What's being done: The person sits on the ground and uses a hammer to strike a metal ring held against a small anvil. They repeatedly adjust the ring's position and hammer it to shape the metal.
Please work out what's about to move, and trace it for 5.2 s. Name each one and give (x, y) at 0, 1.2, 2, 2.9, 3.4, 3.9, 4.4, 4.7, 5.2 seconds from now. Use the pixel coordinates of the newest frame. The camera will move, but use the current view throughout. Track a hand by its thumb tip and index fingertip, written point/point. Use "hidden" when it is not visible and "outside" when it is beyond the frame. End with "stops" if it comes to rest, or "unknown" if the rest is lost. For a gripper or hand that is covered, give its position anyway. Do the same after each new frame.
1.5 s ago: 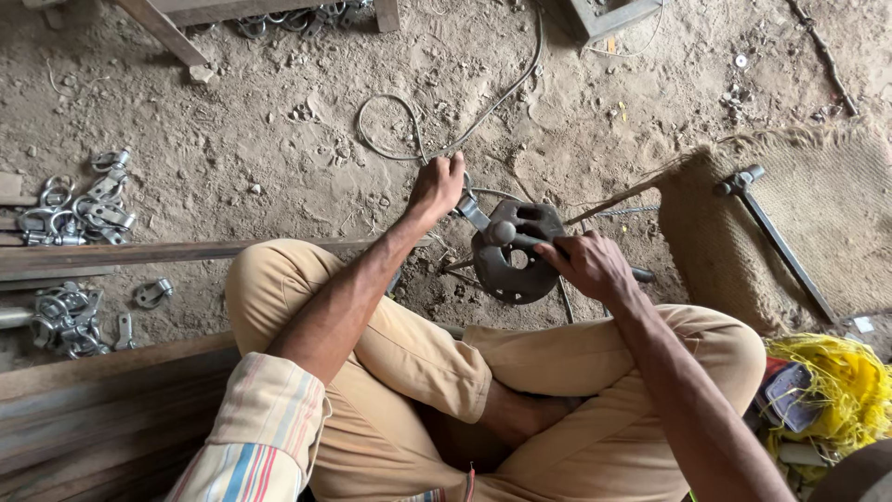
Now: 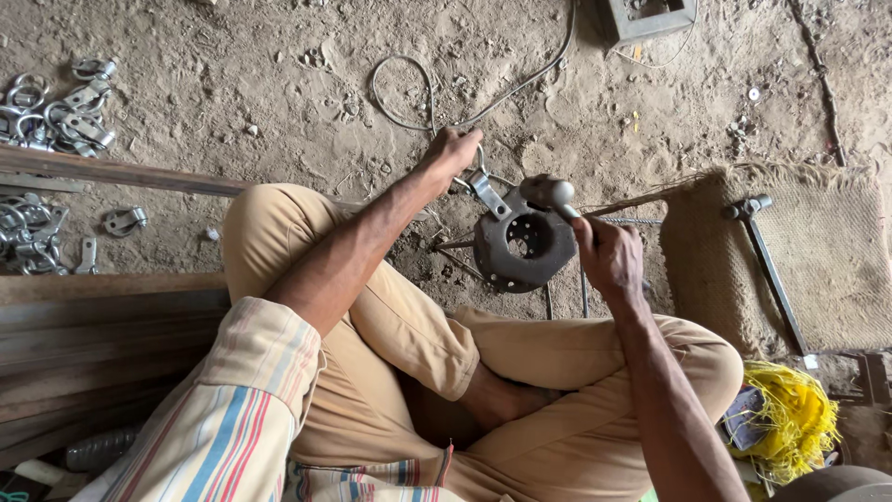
ball-peen hammer with dark handle: (583, 227) (559, 240) (558, 239) (591, 226) (590, 232) (591, 234) (605, 241) (613, 245) (627, 253)
steel ring with folded strap: (477, 177) (479, 168) (417, 119) hidden hidden hidden hidden hidden hidden
steel ring with folded strap: (124, 222) (124, 222) (124, 222) (124, 222) (124, 222) (124, 222) (124, 222) (117, 228) (201, 212)
left hand: (474, 142)/(464, 159) (474, 118)/(464, 141) (456, 106)/(411, 46) (426, 144)/(422, 127) (170, 197)/(177, 191) (187, 204)/(205, 204) (173, 231)/(163, 236) (161, 231)/(144, 226) (244, 220)/(218, 216)
right hand: (581, 218)/(580, 238) (547, 238)/(571, 248) (543, 227)/(565, 250) (568, 231)/(596, 242) (571, 233)/(590, 199) (548, 227)/(560, 202) (564, 222)/(582, 203) (579, 222)/(598, 204) (581, 230)/(596, 211)

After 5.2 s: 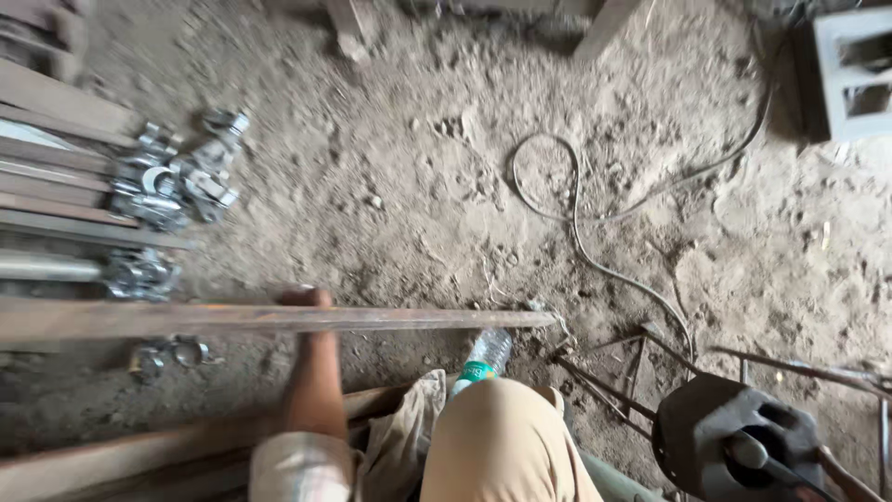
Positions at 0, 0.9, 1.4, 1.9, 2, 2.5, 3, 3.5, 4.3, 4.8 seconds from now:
ball-peen hammer with dark handle: (794, 481) outside outside stops
steel ring with folded strap: (301, 291) outside outside outside outside outside outside outside outside outside
left hand: (337, 292)/(311, 283) (332, 465)/(312, 449) (750, 471)/(792, 486) (809, 493)/(834, 489) outside/(880, 499) (748, 448)/(725, 401) (719, 415)/(706, 409) (707, 390)/(703, 390) (742, 422)/(733, 418) (736, 416)/(728, 413)
right hand: (750, 448)/(769, 424) outside outside outside outside outside outside outside outside outside

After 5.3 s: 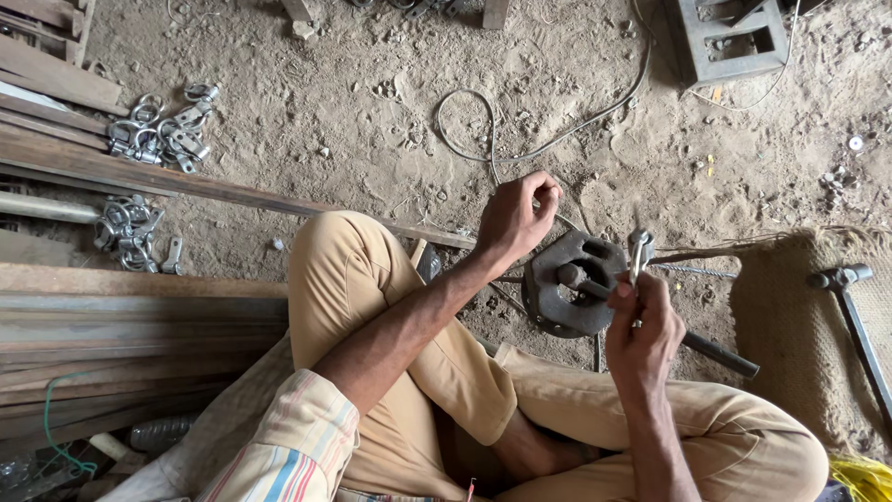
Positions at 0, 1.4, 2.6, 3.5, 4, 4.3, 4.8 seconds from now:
ball-peen hammer with dark handle: (655, 321) (655, 321) (655, 321) (654, 311) (652, 311) (672, 316) (765, 348)
steel ring with folded strap: (638, 254) (582, 265) (549, 214) (543, 203) (541, 202) (531, 200) (526, 200)
left hand: (552, 194)/(552, 196) (553, 194)/(554, 197) (543, 202)/(554, 197) (528, 193)/(543, 189) (527, 190)/(543, 195) (517, 192)/(532, 195) (520, 198)/(531, 197)
right hand: (626, 282)/(623, 283) (608, 285)/(601, 287) (593, 289)/(607, 259) (601, 293)/(617, 272) (596, 298)/(619, 277) (617, 300)/(636, 272) (677, 332)/(691, 298)

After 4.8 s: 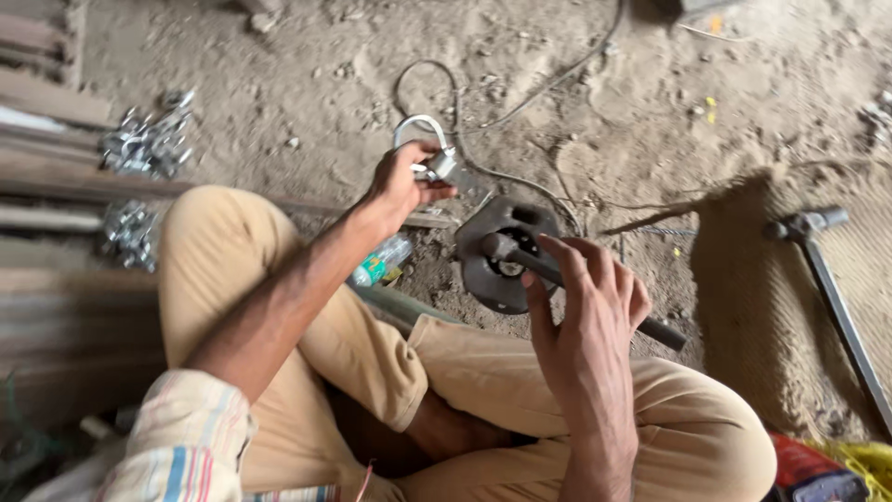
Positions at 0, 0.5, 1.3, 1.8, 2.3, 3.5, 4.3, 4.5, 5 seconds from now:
ball-peen hammer with dark handle: (578, 287) (523, 280) (490, 256) (524, 262) (525, 254) (525, 254) (525, 254) (525, 254) (559, 265)
steel ring with folded strap: (432, 153) (436, 160) (457, 154) (441, 129) (449, 140) (408, 172) (425, 191) (434, 173) (442, 165)
left hand: (423, 151)/(441, 150) (420, 157)/(443, 152) (431, 134)/(462, 143) (422, 125)/(456, 124) (427, 127)/(457, 129) (381, 124)/(420, 153) (406, 136)/(438, 174) (427, 150)/(449, 170) (418, 134)/(434, 150)
right hand: (528, 280)/(548, 239) (493, 267)/(493, 245) (486, 239)/(499, 214) (535, 269)/(558, 283) (524, 300)/(558, 328) (481, 286)/(500, 297) (422, 220)/(445, 179) (437, 222)/(453, 179) (478, 228)/(511, 201)

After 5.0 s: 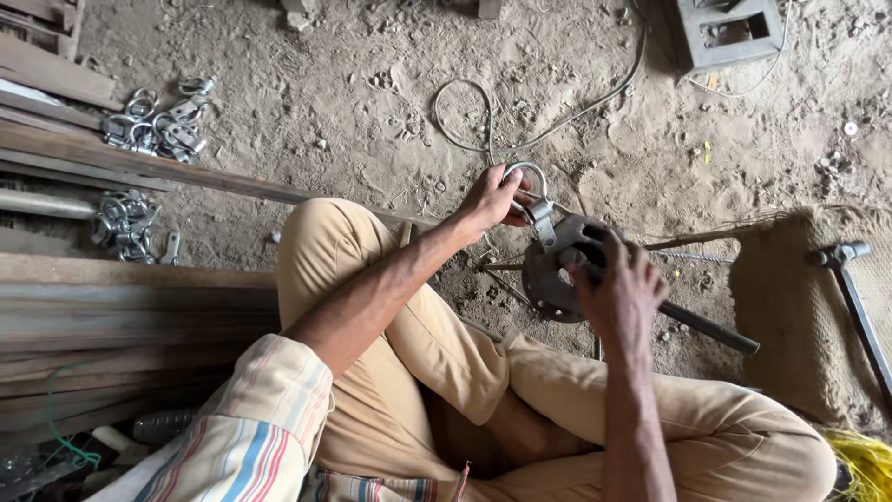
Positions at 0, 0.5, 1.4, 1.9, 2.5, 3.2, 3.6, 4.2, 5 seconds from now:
ball-peen hammer with dark handle: (655, 303) (650, 298) (597, 271) (602, 276) (611, 270) (603, 277) (607, 281) stops
left hand: (516, 171)/(525, 187) (516, 172)/(523, 185) (515, 176)/(518, 192) (532, 177)/(530, 199) (525, 175)/(523, 199) (532, 184)/(522, 211) (535, 183)/(521, 213) (538, 182)/(523, 203) (530, 176)/(521, 218)
right hand: (580, 265)/(610, 242) (606, 286)/(627, 275) (571, 259)/(587, 246) (582, 269)/(592, 256) (595, 259)/(603, 244) (583, 273)/(590, 263) (586, 276)/(598, 255) (583, 281)/(597, 262) (582, 282)/(597, 257)

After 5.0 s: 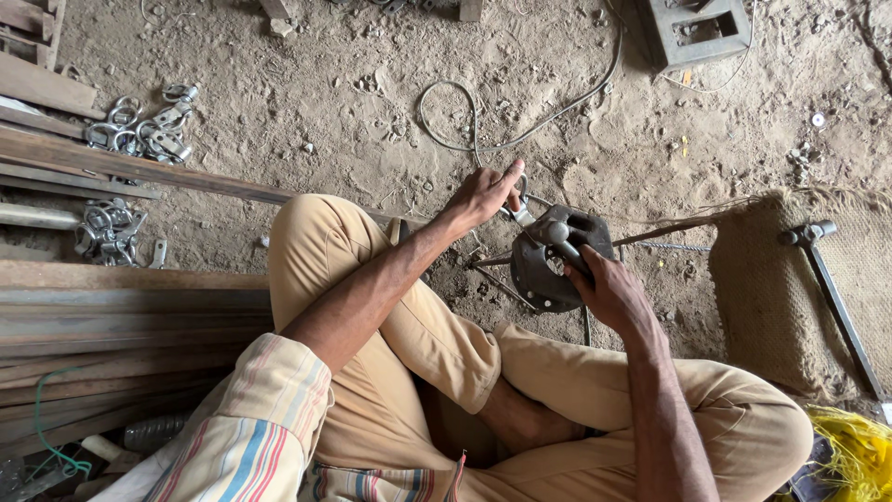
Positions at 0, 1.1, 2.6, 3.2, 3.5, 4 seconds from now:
left hand: (515, 168)/(507, 210) (513, 167)/(505, 210) (509, 169)/(511, 191) (513, 177)/(516, 190) (509, 173)/(506, 190) (504, 167)/(504, 184)
right hand: (568, 271)/(581, 247) (567, 272)/(578, 248) (565, 271)/(577, 248) (561, 269)/(572, 253) (548, 256)/(560, 225) (552, 246)/(564, 236)

